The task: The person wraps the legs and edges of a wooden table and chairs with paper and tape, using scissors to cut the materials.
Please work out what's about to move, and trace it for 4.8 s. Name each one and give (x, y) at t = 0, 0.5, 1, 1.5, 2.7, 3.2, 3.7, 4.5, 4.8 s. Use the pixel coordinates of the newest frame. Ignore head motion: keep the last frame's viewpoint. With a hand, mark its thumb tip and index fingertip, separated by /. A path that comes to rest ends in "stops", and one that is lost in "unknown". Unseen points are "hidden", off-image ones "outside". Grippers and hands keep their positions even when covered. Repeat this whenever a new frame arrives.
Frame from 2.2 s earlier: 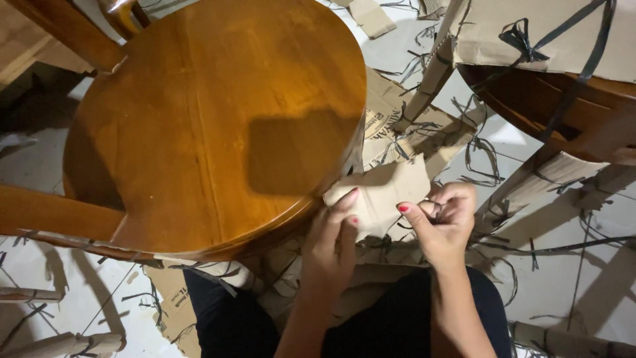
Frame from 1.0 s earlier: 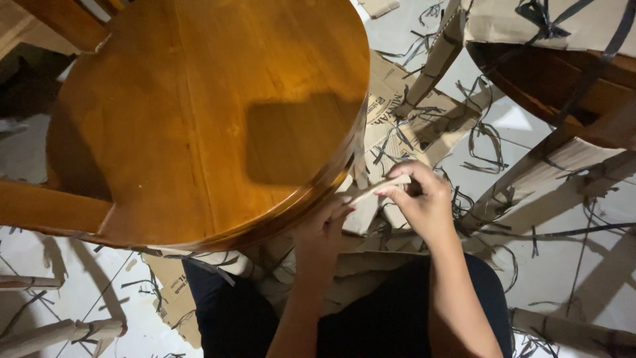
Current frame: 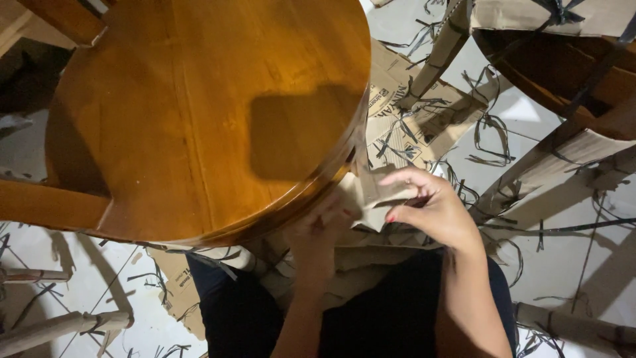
left hand: (350, 214)/(337, 195) (356, 223)/(347, 192) (354, 211)/(350, 204) (354, 205)/(352, 199) (339, 191)/(335, 210) (358, 199)/(345, 194) (359, 209)/(349, 203) (358, 204)/(361, 197) (360, 201)/(360, 194)
right hand: (380, 214)/(380, 192) (385, 212)/(380, 191) (387, 203)/(383, 194) (385, 195)/(382, 179) (384, 171)/(388, 166) (390, 193)/(388, 177) (388, 196)/(387, 186) (385, 193)/(383, 180) (385, 188)/(383, 181)

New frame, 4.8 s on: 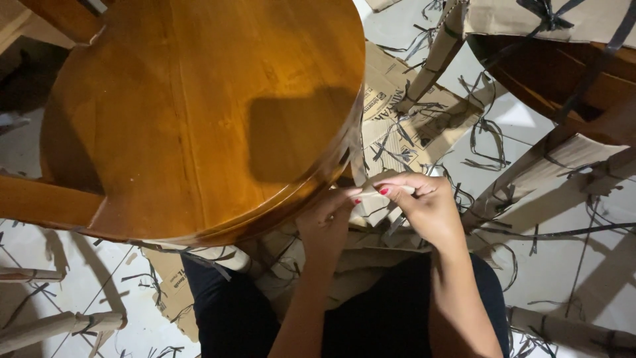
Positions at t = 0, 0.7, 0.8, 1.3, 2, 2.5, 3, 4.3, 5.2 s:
small piece of brown cardboard: (373, 200) (376, 197) (376, 197) (371, 202) (360, 186) (352, 174) (363, 182) (359, 204) (372, 187)
black plastic tying string: hidden hidden hidden hidden hidden hidden (368, 170) (354, 194) (426, 206)
left hand: (354, 202)/(355, 195) (359, 211)/(360, 210) (360, 209)/(361, 210) (352, 197)/(359, 191) (334, 201)/(335, 201) (321, 191)/(322, 187) (367, 176)/(334, 164) (375, 214)/(369, 202) (360, 202)/(356, 193)
right hand: (379, 189)/(377, 182) (374, 202)/(368, 191) (373, 199)/(369, 192) (386, 189)/(377, 191) (366, 159)/(375, 146) (363, 161)/(366, 150) (377, 176)/(375, 156) (362, 194)/(361, 185) (436, 209)/(443, 224)

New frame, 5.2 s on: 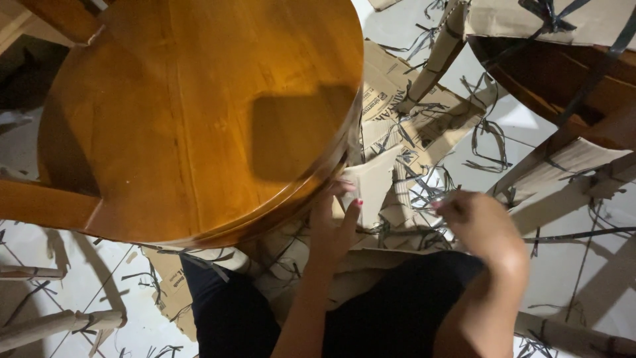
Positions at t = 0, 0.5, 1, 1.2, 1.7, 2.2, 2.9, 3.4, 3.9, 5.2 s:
small piece of brown cardboard: (371, 186) (372, 184) (364, 182) (366, 182) (362, 181) (367, 179) (365, 200) (357, 202) (358, 207) (355, 181)
black plastic tying string: (425, 206) (403, 169) (388, 162) (387, 159) (376, 154) (378, 145) (388, 172) (369, 169) (366, 179) (355, 186)
left hand: (359, 201)/(355, 191) (354, 197)/(347, 189) (350, 194)/(340, 187) (347, 189)/(337, 187) (342, 187)/(338, 188) (315, 205)/(325, 207) (340, 190)/(324, 184) (343, 189)/(328, 184) (348, 197)/(359, 186) (355, 192)/(353, 184)
right hand: (435, 208)/(443, 224) (402, 168)/(397, 173) (377, 157)/(377, 156) (378, 155)/(374, 152) (363, 157)/(351, 159) (381, 149)/(379, 138) (389, 183)/(394, 161) (363, 183)/(368, 154) (360, 193)/(370, 158) (361, 189)/(351, 198)

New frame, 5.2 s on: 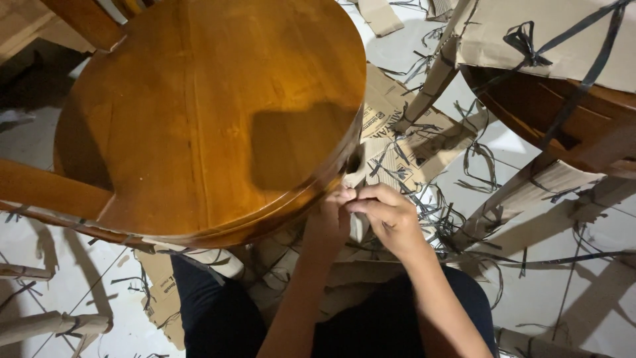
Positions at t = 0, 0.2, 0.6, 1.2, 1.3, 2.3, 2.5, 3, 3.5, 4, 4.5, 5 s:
small piece of brown cardboard: (358, 189) (358, 190) (359, 195) (352, 205) stops
left hand: (352, 204)/(351, 196) (363, 204)/(353, 196) (352, 206)/(343, 208) (363, 196)/(357, 199) (362, 194)/(353, 199) (366, 215)/(355, 201) (359, 209)/(354, 204) (354, 210)/(345, 206) (335, 201)/(346, 215) (339, 193)/(349, 215) (355, 192)/(357, 202) (353, 202)/(349, 202)
right hand: (359, 200)/(349, 209) (356, 197)/(354, 198) (360, 196)/(355, 201) (368, 195)/(363, 195) (367, 196)/(361, 195) (355, 199)/(351, 202) (356, 195)/(353, 198) (355, 197)/(351, 202) (367, 191)/(357, 198) (371, 183)/(367, 181) (359, 196)/(354, 207) (379, 183)/(386, 184)

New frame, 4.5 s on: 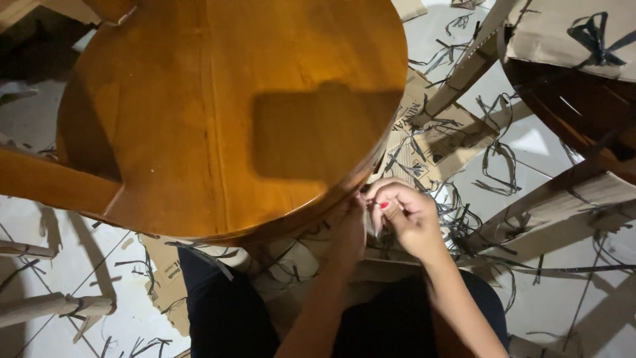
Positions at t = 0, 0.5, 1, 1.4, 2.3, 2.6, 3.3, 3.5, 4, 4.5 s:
black plastic tying string: (367, 199) (376, 190) (380, 186) (382, 182) (377, 187) (379, 184) (383, 190) (379, 190) (379, 187) (380, 185)
left hand: (373, 190)/(373, 200) (369, 200)/(363, 199) (364, 193)/(373, 189) (361, 205)/(371, 205) (369, 197)/(368, 199) (368, 199)/(370, 204) (381, 194)/(374, 195) (375, 195)/(366, 191) (383, 193)/(378, 188) (381, 193)/(377, 192)
right hand: (381, 197)/(375, 209) (400, 183)/(407, 184) (399, 181)/(404, 183) (400, 183)/(404, 185) (399, 180)/(403, 183) (400, 180)/(400, 182) (391, 194)/(389, 197) (391, 198)/(380, 205) (384, 187)/(384, 190) (388, 186)/(383, 187)

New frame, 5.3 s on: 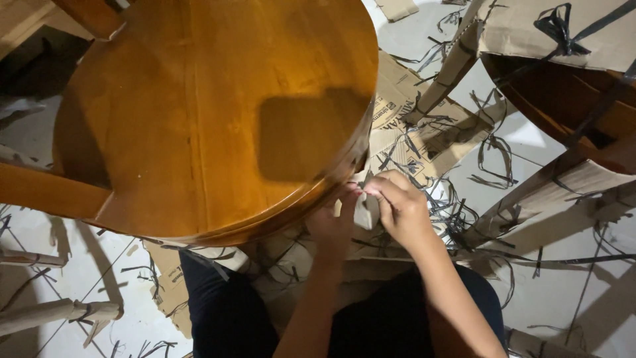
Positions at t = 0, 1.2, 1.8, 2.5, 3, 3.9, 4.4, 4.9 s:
left hand: (363, 191)/(357, 192) (365, 198)/(358, 204) (367, 192)/(360, 209) (360, 198)/(355, 204) (350, 187)/(341, 189) (304, 273)/(305, 261) (312, 270)/(314, 259) (311, 271)/(313, 260)
right hand: (371, 187)/(364, 191) (370, 190)/(367, 192) (369, 193)/(365, 192) (368, 194)/(365, 199) (375, 185)/(373, 184) (347, 246)/(351, 251) (326, 263)/(333, 262) (341, 248)/(342, 243)

